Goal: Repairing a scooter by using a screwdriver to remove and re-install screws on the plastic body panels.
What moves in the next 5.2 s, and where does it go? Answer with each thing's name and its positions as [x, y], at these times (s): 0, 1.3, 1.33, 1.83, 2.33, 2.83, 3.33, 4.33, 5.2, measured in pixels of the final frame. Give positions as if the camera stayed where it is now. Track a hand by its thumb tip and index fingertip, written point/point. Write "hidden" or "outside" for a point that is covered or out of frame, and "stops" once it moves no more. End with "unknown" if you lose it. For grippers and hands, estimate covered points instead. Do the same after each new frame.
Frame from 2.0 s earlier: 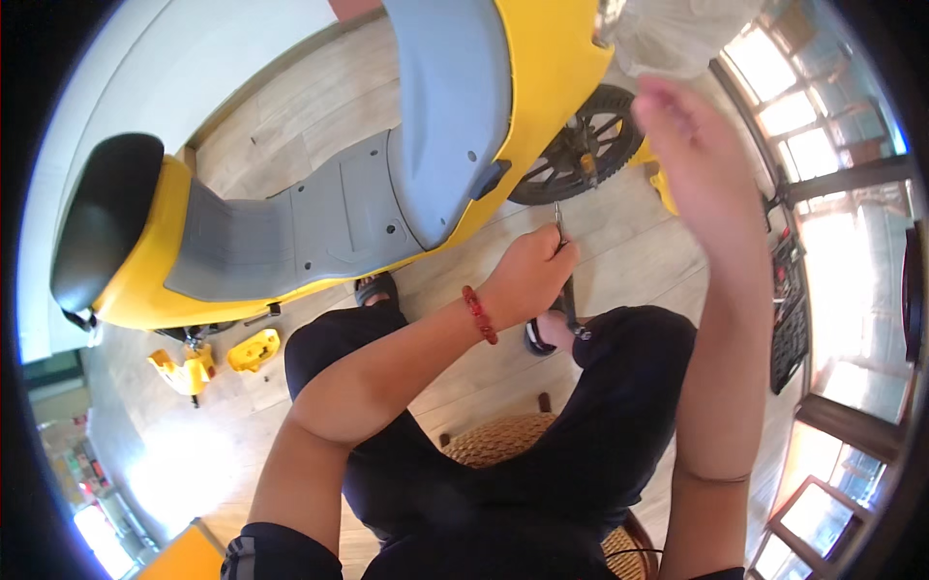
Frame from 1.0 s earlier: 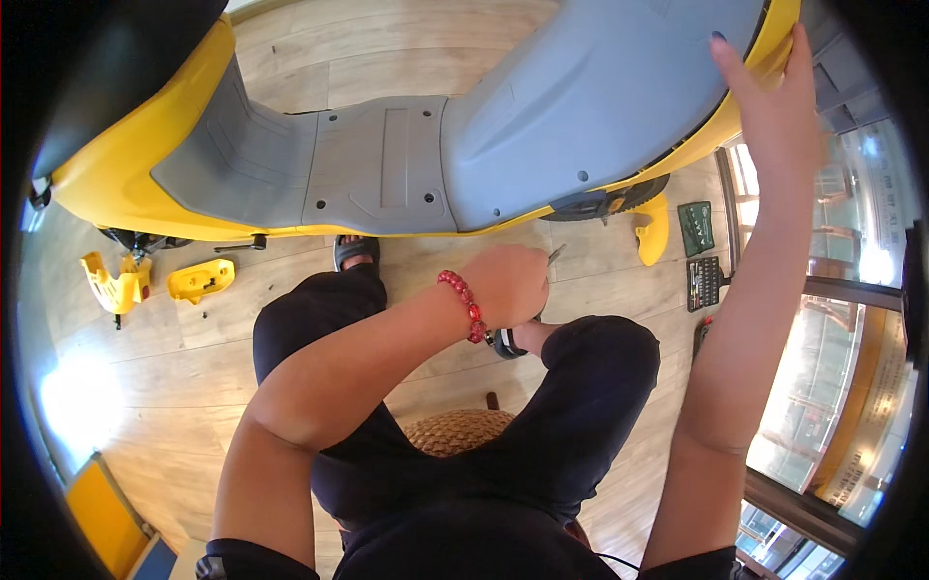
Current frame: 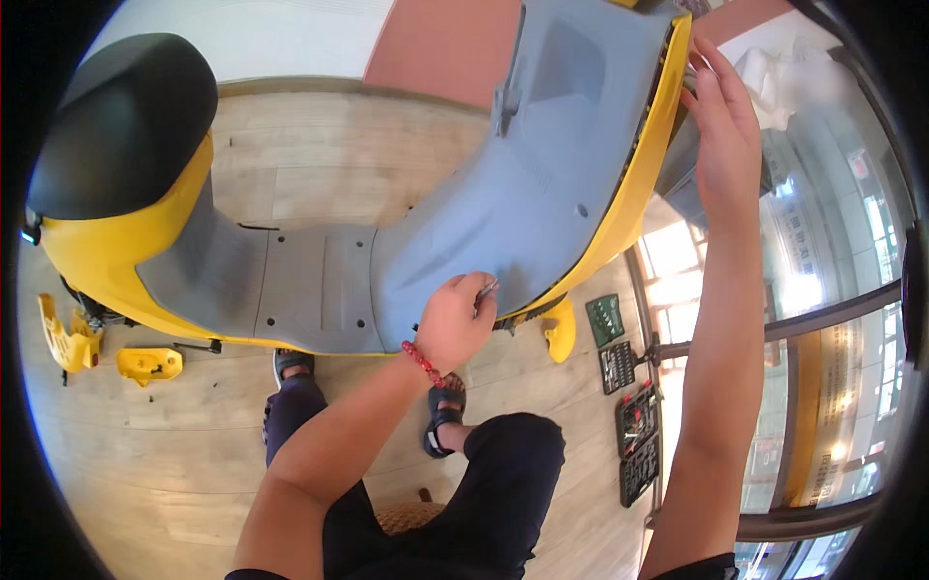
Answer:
black-handled screwdriver: [480, 299] [615, 122] [614, 122] [616, 128] [615, 113] [610, 99] [600, 128] [577, 191] [502, 232]
yellow scooter front body panel: [649, 162] [659, 106] [658, 106] [653, 118] [654, 133] [652, 129] [632, 170] [595, 221] [590, 239]
left hand: [486, 295]/[486, 289] [645, 150]/[592, 105] [643, 150]/[591, 114] [642, 140]/[592, 126] [636, 126]/[590, 113] [635, 118]/[583, 107] [639, 92]/[593, 84] [648, 146]/[605, 103] [504, 220]/[505, 223]
right hand: [706, 66]/[690, 36] outside outside outside outside [573, 186]/[657, 157] [537, 200]/[654, 167] [580, 231]/[638, 215] [600, 242]/[617, 234]

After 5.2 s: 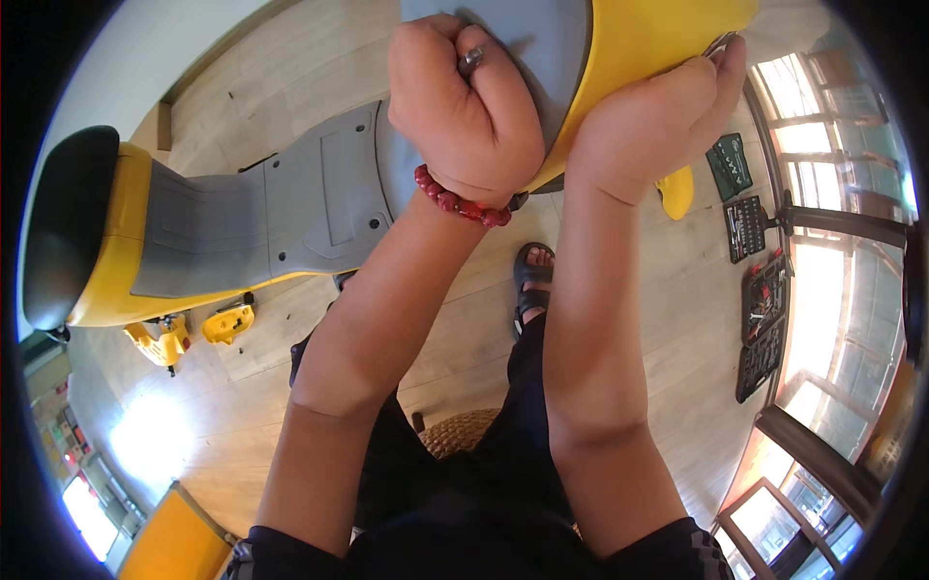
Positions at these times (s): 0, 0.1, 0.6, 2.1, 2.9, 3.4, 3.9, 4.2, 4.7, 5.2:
black-handled screwdriver: [469, 62] [472, 70] [478, 72] hidden [438, 256] [561, 288] [527, 274] [523, 266] stops
yellow scooter front body panel: [653, 36] [658, 37] [653, 43] [530, 210] stops
left hand: [461, 40]/[471, 44] [465, 42]/[473, 47] [477, 51]/[461, 48] [517, 142]/[469, 85] [525, 142]/[458, 95] [510, 133]/[488, 96] [531, 137]/[500, 96] [530, 137]/[498, 102] [539, 144]/[501, 102] [537, 141]/[503, 99]
right hand: [688, 48]/[720, 40] [704, 59]/[723, 43] [708, 65]/[728, 30] [434, 242]/[438, 228] [432, 285]/[439, 272] [556, 315]/[559, 321] [525, 289]/[526, 298] [519, 280]/[522, 290] [513, 285]/[526, 296] [515, 279]/[504, 291]

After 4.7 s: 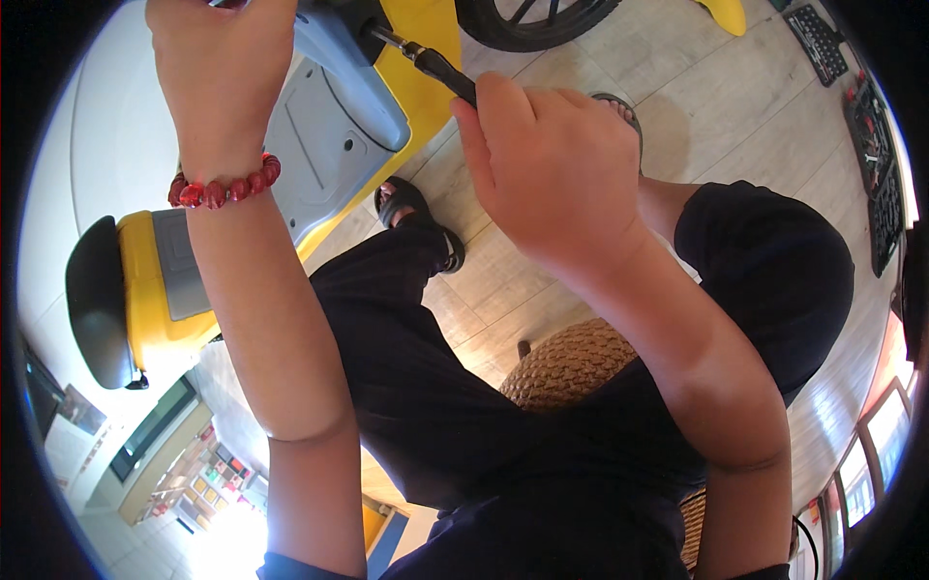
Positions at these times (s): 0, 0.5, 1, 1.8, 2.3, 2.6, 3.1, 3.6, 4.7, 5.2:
black-handled screwdriver: [462, 86] [449, 82] [455, 67] [461, 82] [441, 67] [453, 82] [574, 7] outside outside outside
left hand: outside outside outside outside outside outside [318, 35]/[283, 24] [383, 82]/[333, 32] [395, 55]/[337, 40] [394, 66]/[331, 36]
right hand: [470, 120]/[498, 127] [449, 104]/[465, 134] [450, 68]/[472, 95] [459, 59]/[439, 103] [439, 73]/[459, 111] [451, 59]/[436, 105] [478, 34]/[510, 21] [395, 22]/outside outside outside

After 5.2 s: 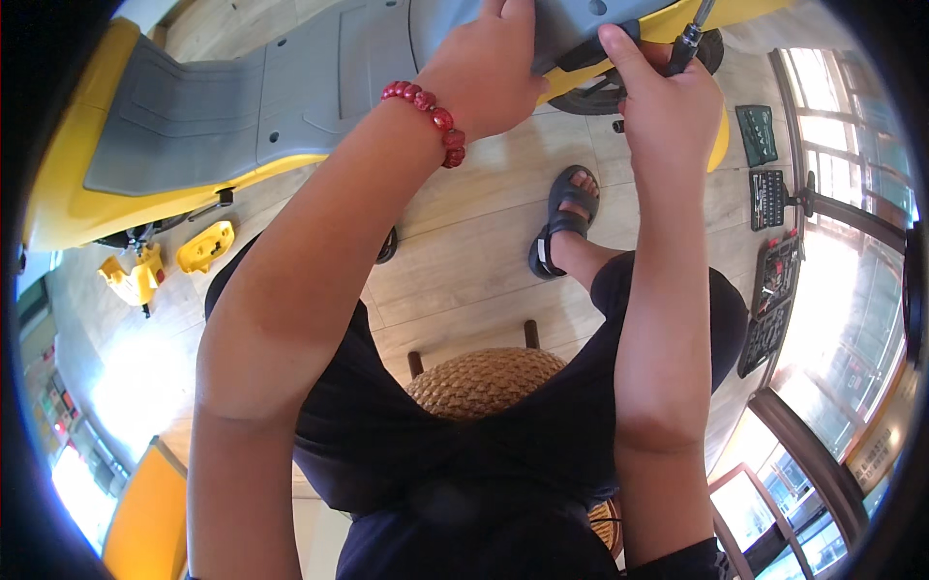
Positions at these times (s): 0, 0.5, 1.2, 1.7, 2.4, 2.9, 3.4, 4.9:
black-handled screwdriver: [678, 61] [689, 67] [678, 73] [658, 85] outside [534, 18] [526, 4] [401, 36]
left hand: [545, 73]/[512, 3] [555, 70]/[514, 19] [577, 68]/[511, 15] [566, 73]/[509, 18] outside [544, 10]/[554, 43] [536, 3]/[545, 37] [411, 23]/[420, 40]
right hand: [604, 25]/[627, 50] [623, 31]/[631, 59] [613, 26]/[624, 56] [600, 54]/[617, 83] unknown

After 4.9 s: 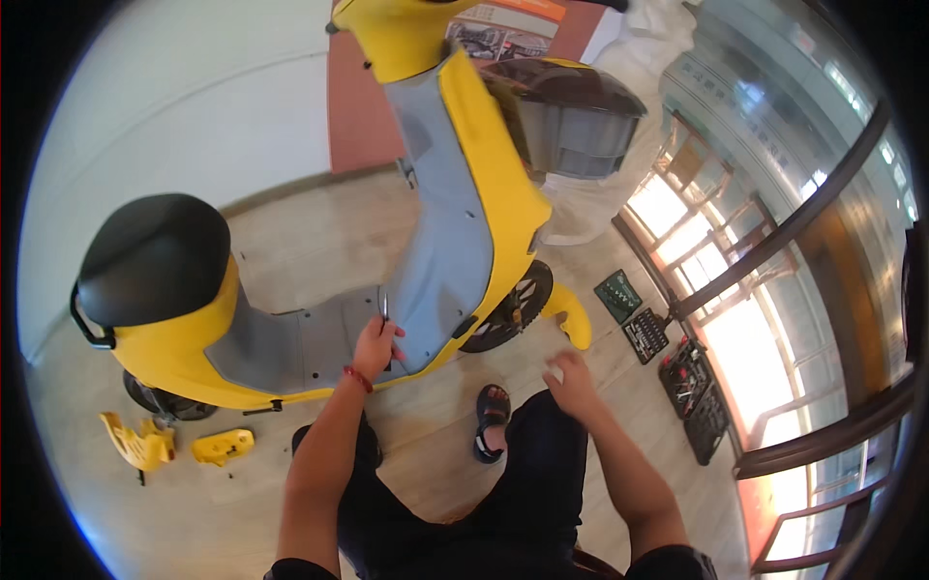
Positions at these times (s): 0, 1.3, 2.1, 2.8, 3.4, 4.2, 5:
black-handled screwdriver: [386, 328] [607, 421] [723, 296] [704, 242] [690, 183] [484, 55] [399, 87]
yellow scooter front body panel: [502, 181] [502, 181] [502, 181] [502, 181] [502, 181] [502, 181] [439, 120]
left hand: [390, 322]/[393, 329] [636, 407]/[626, 418] [510, 157]/[497, 137] [394, 121]/[375, 127] [407, 108]/[379, 122] [429, 102]/[402, 123] [444, 138]/[423, 148]
right hand: [546, 376]/[549, 360] [596, 419]/[578, 429] [711, 261]/[708, 272] [681, 218]/[683, 233] [669, 169]/[675, 183] [484, 58]/[468, 61] [385, 83]/[375, 94]

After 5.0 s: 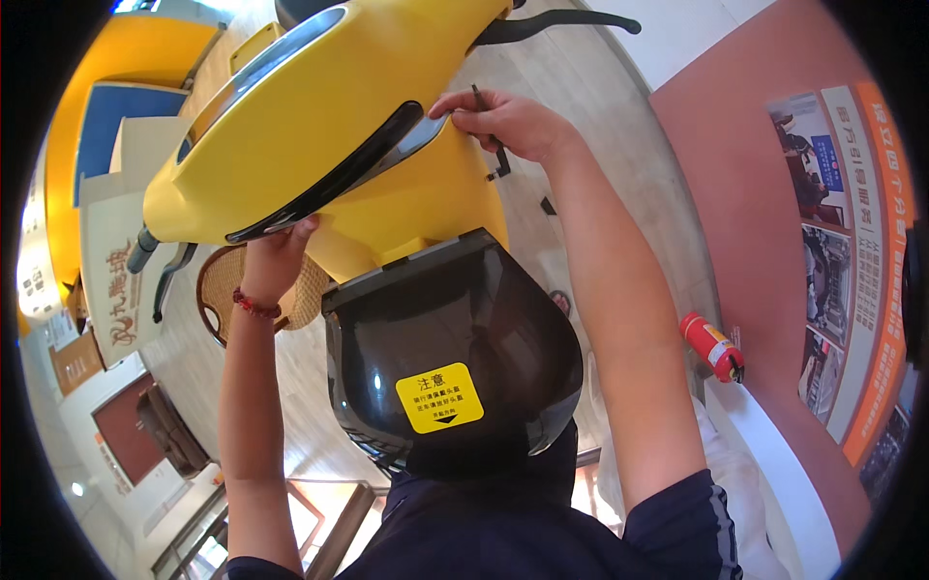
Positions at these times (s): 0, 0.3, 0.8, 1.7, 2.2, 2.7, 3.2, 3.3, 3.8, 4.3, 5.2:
black-handled screwdriver: [492, 135] [495, 135] [614, 322] [626, 420] [652, 415] [670, 418] [710, 354] [713, 335] [751, 312] [763, 250] [739, 238]
left hand: [313, 221]/[311, 206] [310, 222]/[309, 201] [296, 209]/[297, 187] [294, 188]/[289, 179] [309, 188]/[300, 173] [315, 190]/[310, 169] [308, 202]/[304, 190] [303, 212]/[297, 201] [292, 238]/[284, 225] [294, 265]/[278, 250] [730, 262]/[722, 249]
right hand: [449, 118]/[433, 115] [444, 120]/[432, 114] [602, 296]/[602, 303] [614, 401]/[616, 404] [642, 395]/[644, 398] [661, 392]/[661, 396] [693, 322]/[695, 331] [694, 304]/[694, 313] [730, 285]/[728, 291] [735, 236]/[736, 242] [737, 257]/[733, 257]

